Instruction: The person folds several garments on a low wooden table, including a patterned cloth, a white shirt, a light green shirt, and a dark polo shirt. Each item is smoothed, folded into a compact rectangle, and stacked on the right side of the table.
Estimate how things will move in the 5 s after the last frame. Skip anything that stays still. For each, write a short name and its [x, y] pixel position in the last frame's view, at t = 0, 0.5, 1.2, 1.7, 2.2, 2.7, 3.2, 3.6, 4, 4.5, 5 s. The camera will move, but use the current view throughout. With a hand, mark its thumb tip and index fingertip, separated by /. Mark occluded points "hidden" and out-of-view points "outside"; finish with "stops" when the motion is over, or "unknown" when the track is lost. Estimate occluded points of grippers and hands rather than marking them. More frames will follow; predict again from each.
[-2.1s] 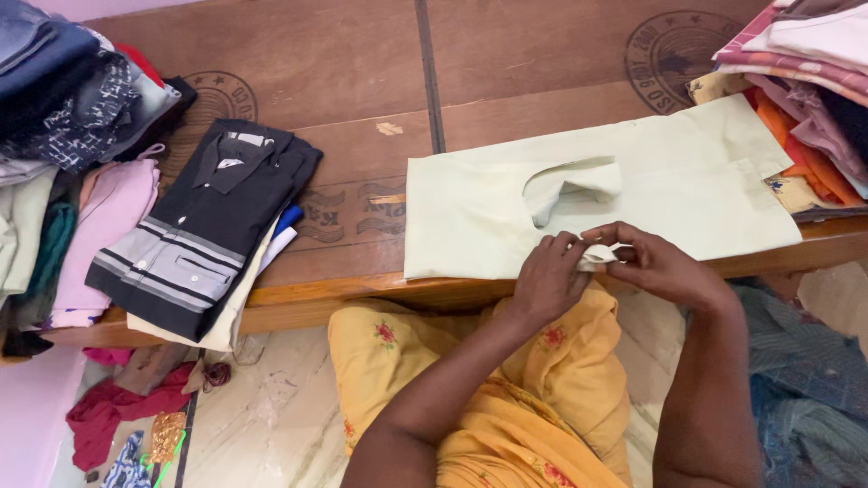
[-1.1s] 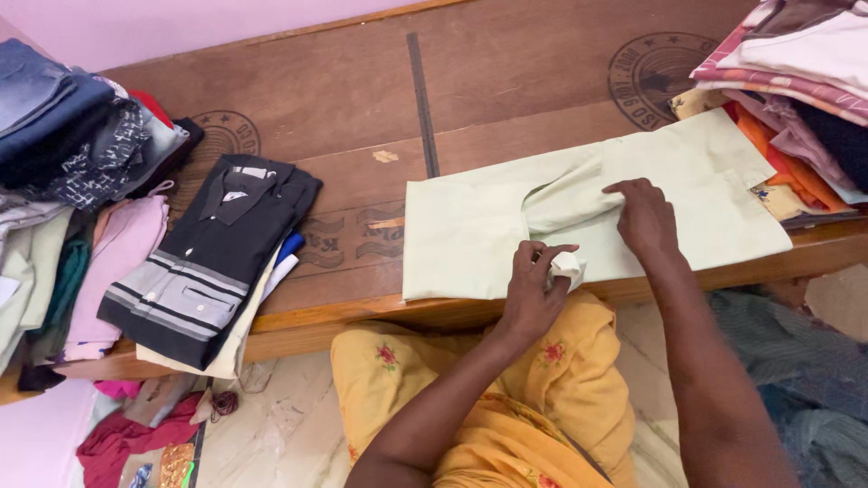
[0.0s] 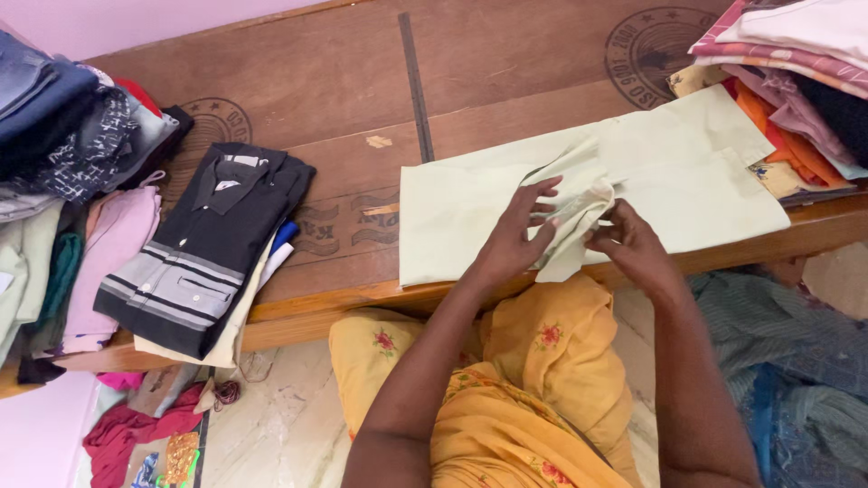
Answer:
left hand: [565, 231]/[558, 184] [560, 285]/[553, 241] [562, 274]/[561, 234] [556, 279]/[563, 254] [536, 251]/[536, 234] [564, 266]/[570, 236] [554, 242]/[547, 226] [553, 244]/[543, 210] [547, 241]/[531, 214] [547, 240]/[533, 218] [549, 241]/[533, 207]
right hand: [584, 240]/[589, 207] [581, 233]/[588, 202] [647, 221]/[651, 196] [611, 251]/[600, 239] [590, 223]/[600, 221] [608, 225]/[600, 213] [600, 239]/[600, 225] [584, 209]/[572, 195] [604, 193]/[593, 186] [635, 177]/[621, 165] [589, 224]/[585, 210]

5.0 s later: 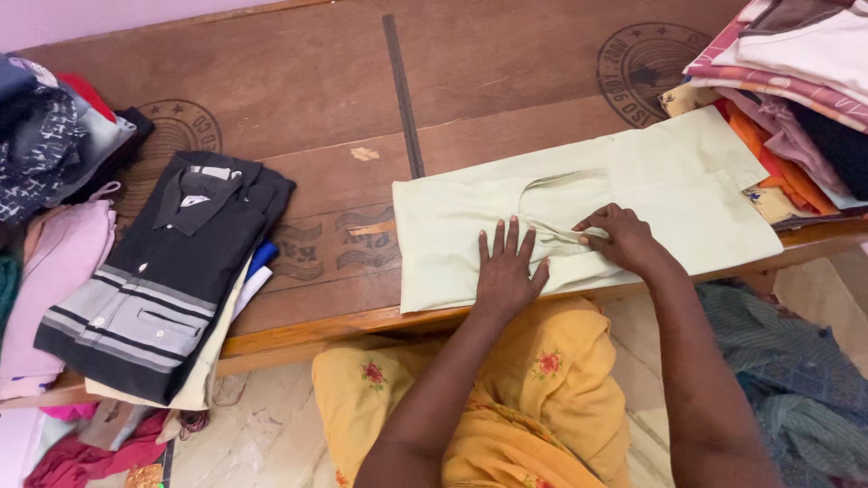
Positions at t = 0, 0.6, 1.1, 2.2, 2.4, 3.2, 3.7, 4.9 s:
light green shirt: [583, 214] [584, 217] [579, 219] [512, 227] [515, 230] [504, 231] [504, 237] [526, 295]
left hand: [547, 263]/[529, 227] [546, 266]/[558, 221] [584, 269]/[579, 233] [526, 232]/[532, 215] [432, 221]/[453, 210] [419, 214]/[400, 205] [435, 242]/[411, 220] [518, 294]/[508, 274]
right hand: [584, 243]/[579, 228] [589, 240]/[594, 211] [632, 229]/[643, 211] [551, 234]/[550, 190] [502, 281]/[483, 241] [517, 235]/[519, 211] [556, 231]/[564, 207] [593, 333]/[566, 271]

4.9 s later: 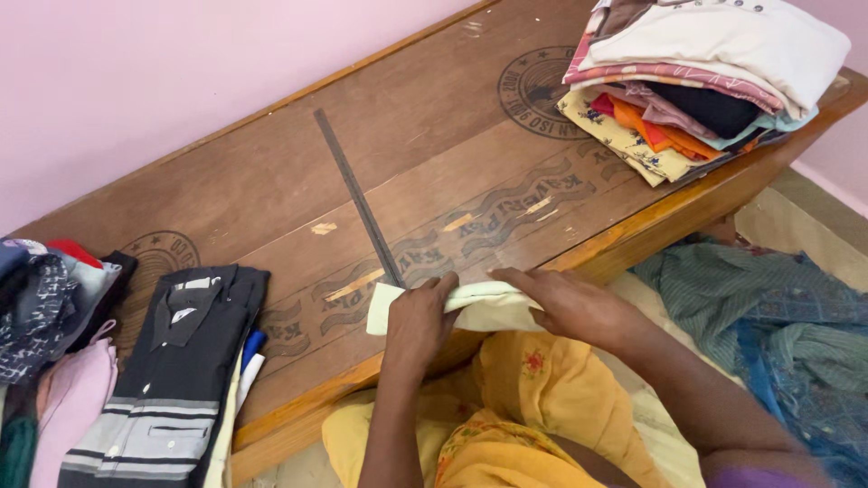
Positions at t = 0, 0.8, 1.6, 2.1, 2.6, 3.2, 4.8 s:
light green shirt: [468, 304] outside [694, 24] [705, 22] [692, 24] outside hidden
left hand: [465, 306]/[451, 291] [483, 285]/[458, 262] [483, 289]/[467, 273] [478, 289]/[464, 273] [481, 290]/[466, 273] [479, 289]/[464, 273] [483, 275]/[468, 263]
right hand: [529, 317]/[489, 271] outside [704, 57]/[695, 19] [752, 30]/[784, 37] [732, 2]/[749, 7] outside unknown

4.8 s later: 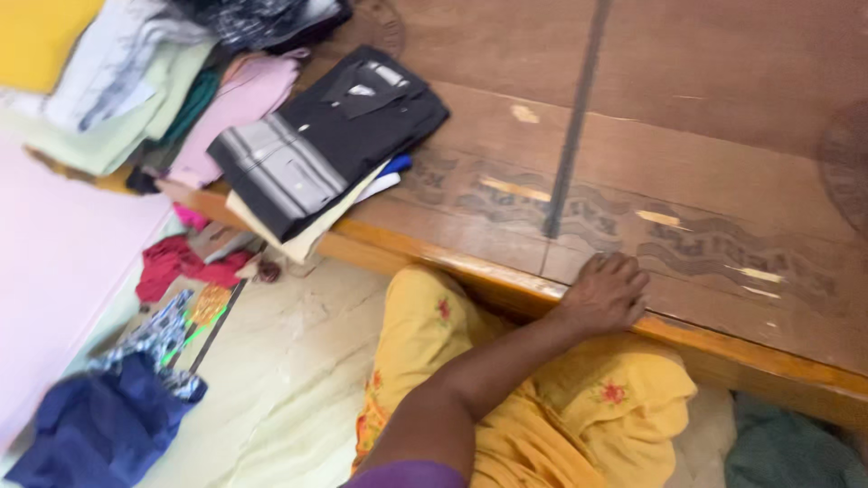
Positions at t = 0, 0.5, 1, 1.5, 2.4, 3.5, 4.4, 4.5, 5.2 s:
black shirt with grey stripes: [330, 140] [330, 140] [345, 126] [367, 74] [667, 221] [603, 218] [519, 190] [511, 190] [531, 199]
left hand: [641, 303]/[638, 280] [550, 210]/[545, 203] [279, 171]/[256, 177] [384, 84]/[344, 54] [581, 169]/[579, 164] [620, 301]/[600, 197] [268, 102]/[291, 110] [243, 133]/[262, 147] [345, 137]/[295, 136]

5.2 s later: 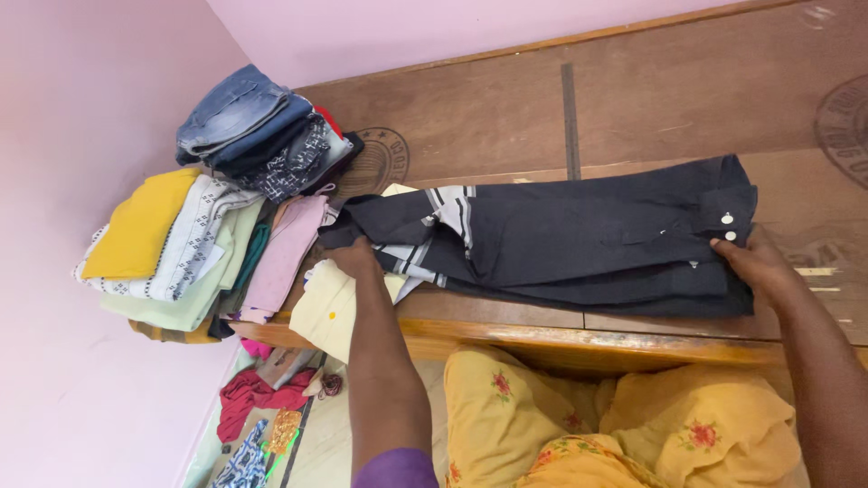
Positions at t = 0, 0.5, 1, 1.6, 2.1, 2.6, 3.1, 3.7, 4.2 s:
black shirt with grey stripes: [542, 241] [617, 254] [585, 249] [596, 247] [626, 254] [617, 246] [609, 250] [616, 250] [616, 250]
left hand: [364, 232]/[325, 243] [408, 281]/[376, 269] [454, 285]/[462, 253] [428, 275]/[444, 255] [408, 224]/[384, 216] [400, 226]/[367, 204] [489, 291]/[487, 280] [471, 282]/[478, 275] [552, 254]/[539, 232]
right hand: [713, 241]/[730, 230] [795, 268]/[812, 234] [788, 278]/[789, 254] [863, 255]/[857, 250] [701, 251]/[725, 221] [715, 237]/[739, 222] [618, 286]/[611, 275] [614, 270]/[625, 238] [675, 234]/[699, 208]

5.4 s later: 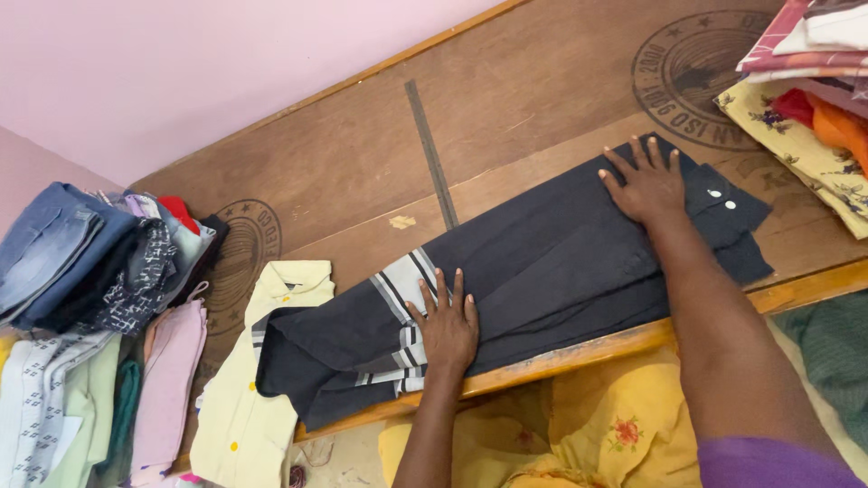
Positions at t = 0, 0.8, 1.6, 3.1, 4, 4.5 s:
black shirt with grey stripes: [515, 278] [490, 266] [488, 263] [492, 272] [489, 277] [484, 281]
left hand: [470, 298]/[457, 271] [457, 278]/[443, 252] [460, 274]/[439, 249] [388, 267]/[367, 258] [411, 293]/[390, 269] [407, 297]/[387, 272]
right hand: [603, 174]/[609, 146] [519, 254]/[513, 225] [526, 264]/[530, 229] [492, 236]/[490, 214] [590, 211]/[625, 178] [580, 189]/[584, 159]

